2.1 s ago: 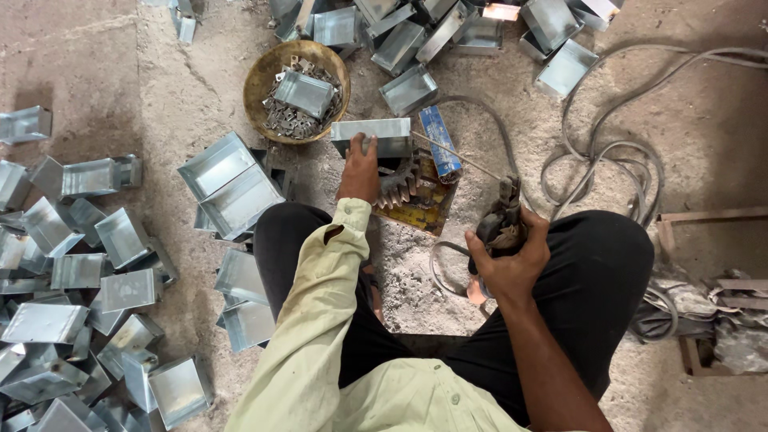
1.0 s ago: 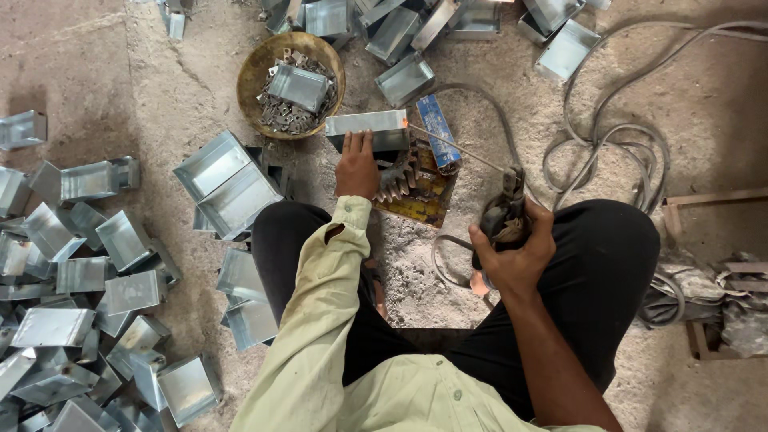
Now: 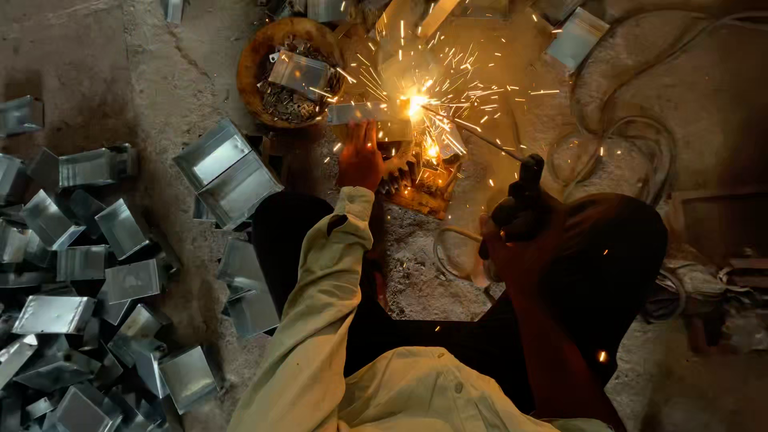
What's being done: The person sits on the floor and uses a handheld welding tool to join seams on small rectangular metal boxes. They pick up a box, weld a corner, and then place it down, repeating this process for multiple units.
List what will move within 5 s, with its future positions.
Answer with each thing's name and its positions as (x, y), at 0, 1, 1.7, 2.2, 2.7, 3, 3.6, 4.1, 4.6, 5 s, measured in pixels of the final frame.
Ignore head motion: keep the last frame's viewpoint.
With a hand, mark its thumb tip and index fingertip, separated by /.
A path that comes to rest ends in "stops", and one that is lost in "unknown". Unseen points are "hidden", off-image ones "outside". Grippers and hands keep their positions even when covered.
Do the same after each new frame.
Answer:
welding electrode holder with rod: (521, 204) (512, 203) (519, 199) (519, 197) (513, 202) (515, 203) (510, 203) (512, 201) (505, 204) (505, 202)
rectangular sheet-metal box: (368, 120) (368, 119) (376, 123) (360, 128) (373, 125) (382, 118) (388, 127) stops
left hand: (375, 148)/(371, 118) (373, 147)/(372, 117) (368, 124)/(362, 105) (353, 132)/(353, 104) (366, 126)/(370, 105) (368, 123)/(365, 99) (374, 129)/(380, 105) (356, 115)/(341, 83) (349, 109)/(340, 86) (348, 108)/(342, 88)

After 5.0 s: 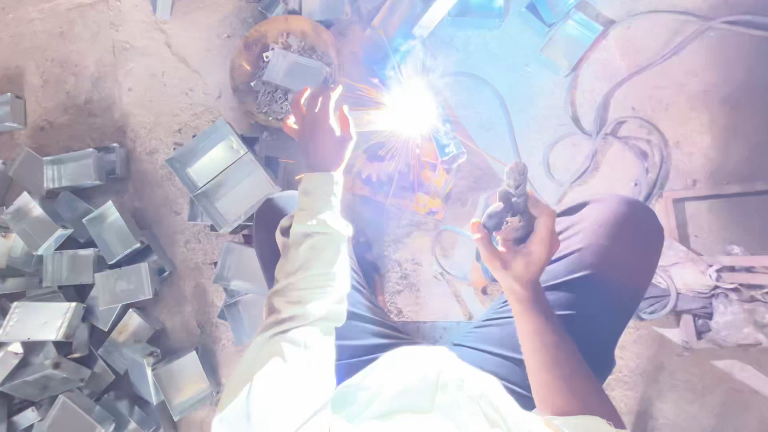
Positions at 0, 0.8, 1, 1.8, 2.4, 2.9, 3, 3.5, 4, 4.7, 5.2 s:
welding electrode holder with rod: (509, 209) (520, 204) (525, 207) (524, 207) (516, 208) (515, 209) (521, 209) (513, 209) (516, 207) (525, 202) (527, 201)
rectangular sheet-metal box: (382, 130) (383, 127) (385, 131) (387, 171) (379, 121) (376, 122) (377, 122) (378, 123) (377, 121) (375, 119) (388, 117)
left hand: (344, 110)/(337, 89) (368, 126)/(357, 85) (374, 138)/(375, 114) (365, 145)/(369, 138) (381, 140)/(382, 126) (383, 146)/(381, 124) (386, 150)/(382, 127) (383, 152)/(379, 125) (382, 150)/(378, 126) (384, 147)/(379, 122) (381, 120)/(367, 101)
right hand: (474, 221)/(521, 197) (485, 217)/(540, 194) (489, 218)/(542, 197) (487, 218)/(538, 198) (483, 219)/(532, 197) (482, 221)/(529, 195) (484, 222)/(532, 195) (480, 220)/(529, 195) (481, 221)/(527, 194) (488, 215)/(540, 191) (493, 212)/(545, 190)

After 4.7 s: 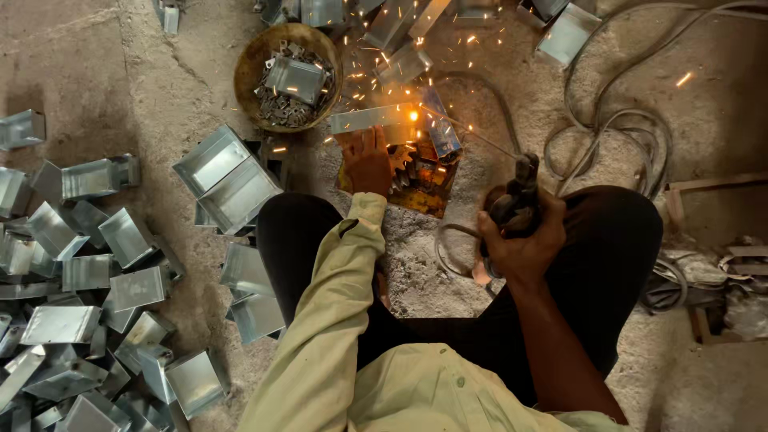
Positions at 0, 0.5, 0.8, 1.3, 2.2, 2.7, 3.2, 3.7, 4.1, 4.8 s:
welding electrode holder with rod: (516, 200) (518, 199) (519, 201) (522, 201) (504, 199) (505, 199) (504, 198) (505, 198) (514, 195) (534, 173)
rectangular sheet-metal box: (372, 124) (384, 121) (393, 133) (385, 140) (388, 127) (388, 128) (390, 130) (390, 130) (386, 133) outside
left hand: (381, 150)/(376, 126) (379, 125)/(364, 106) (374, 123)/(355, 100) (370, 157)/(375, 159) (373, 113)/(379, 101) (351, 123)/(346, 104) (349, 123)/(347, 105) (350, 118)/(348, 103) (372, 121)/(351, 86) (114, 244)/(50, 276)
right hand: (481, 214)/(531, 189) (485, 211)/(536, 188) (487, 211)/(536, 189) (488, 212)/(537, 191) (469, 211)/(517, 186) (471, 208)/(517, 183) (469, 210)/(512, 185) (471, 210)/(514, 182) (479, 207)/(530, 184) (501, 196)/(547, 176)

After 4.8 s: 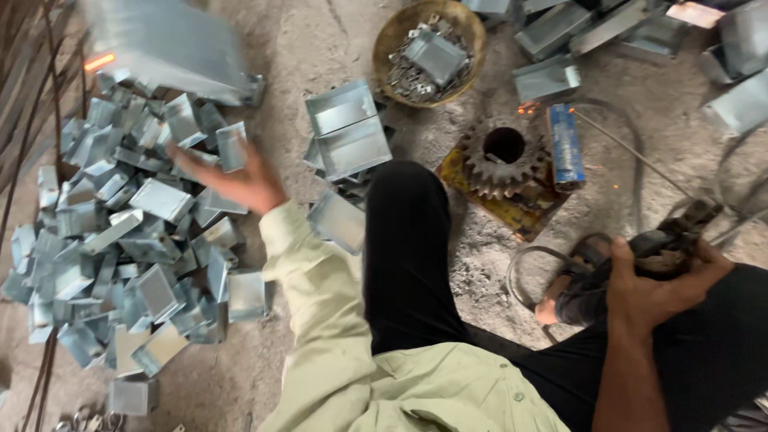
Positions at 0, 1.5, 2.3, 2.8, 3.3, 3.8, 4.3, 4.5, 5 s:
welding electrode holder with rod: (672, 240) (692, 172) (660, 166) (650, 186) (647, 195) (642, 196) (649, 191) (667, 194) (648, 202)
rectangular sheet-metal box: (338, 221) (342, 134) (494, 125) (498, 117) (500, 115) (503, 116) stops
left hand: (256, 138)/(203, 143) (326, 167)/(314, 143) (476, 113)/(483, 108) (483, 102)/(485, 101) (482, 113)/(488, 97) (483, 117)/(487, 98) (484, 110)/(489, 97) (484, 109)/(487, 99) (486, 112)/(493, 94)
right hand: (620, 248)/(688, 248) (632, 182)/(746, 147) (605, 183)/(677, 146) (605, 197)/(666, 163) (605, 203)/(666, 173) (603, 206)/(668, 176) (607, 202)/(660, 173) (618, 201)/(677, 178) (605, 208)/(659, 189)

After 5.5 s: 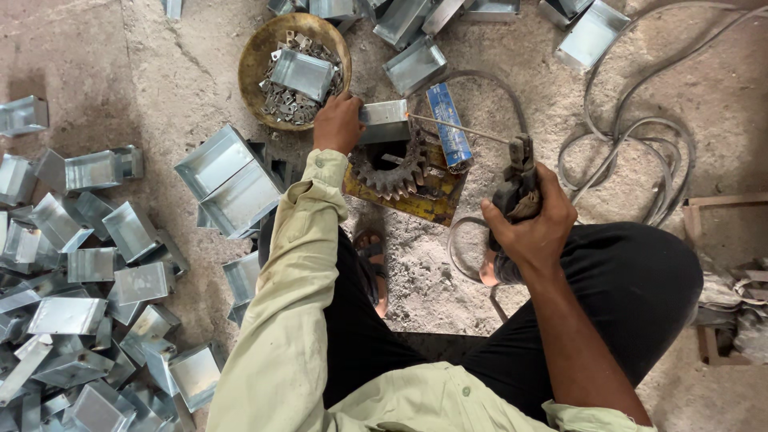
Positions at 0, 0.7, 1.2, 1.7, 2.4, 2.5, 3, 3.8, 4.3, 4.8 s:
welding electrode holder with rod: (518, 182) (520, 181) (531, 178) (521, 178) (516, 177) (516, 177) (532, 173) (538, 174) (531, 175) (514, 188)
rectangular sheet-metal box: (379, 121) (381, 120) (382, 120) (382, 120) (382, 121) (381, 121) (380, 118) (393, 146) (389, 144) (389, 127)
left hand: (361, 127)/(359, 107) (359, 116)/(357, 104) (362, 123)/(360, 101) (362, 126)/(360, 105) (362, 127)/(361, 106) (361, 125)/(360, 107) (363, 122)/(357, 102) (386, 164)/(392, 156) (375, 132)/(383, 130) (371, 109)/(376, 96)
right hand: (487, 200)/(520, 168) (490, 202)/(524, 165) (496, 194)/(535, 159) (490, 194)/(524, 162) (487, 194)/(519, 161) (487, 194)/(519, 162) (495, 190)/(533, 159) (504, 189)/(541, 158) (497, 191)/(539, 160) (482, 204)/(524, 164)

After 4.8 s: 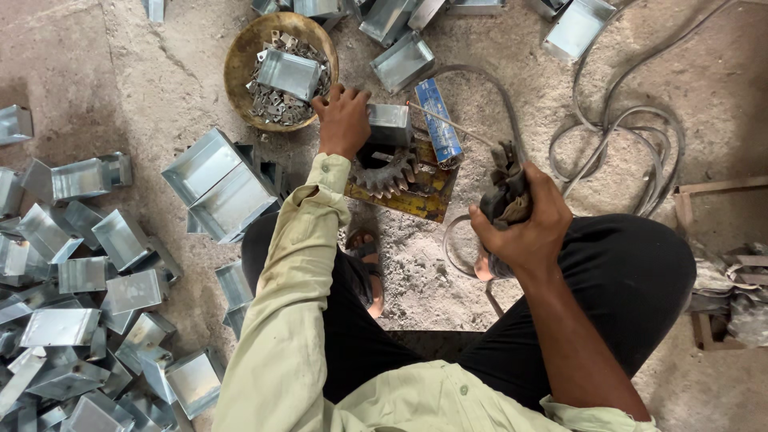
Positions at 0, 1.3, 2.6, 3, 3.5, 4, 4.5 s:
rectangular sheet-metal box: (382, 125) hidden (391, 139) (386, 158) (373, 122) (368, 116) (368, 117)
left hand: (363, 107)/(368, 94) (346, 86)/(346, 67) (390, 144)/(379, 126) (363, 136)/(369, 126) (369, 130)/(370, 121) (370, 142)/(364, 120) (370, 144)/(361, 120)

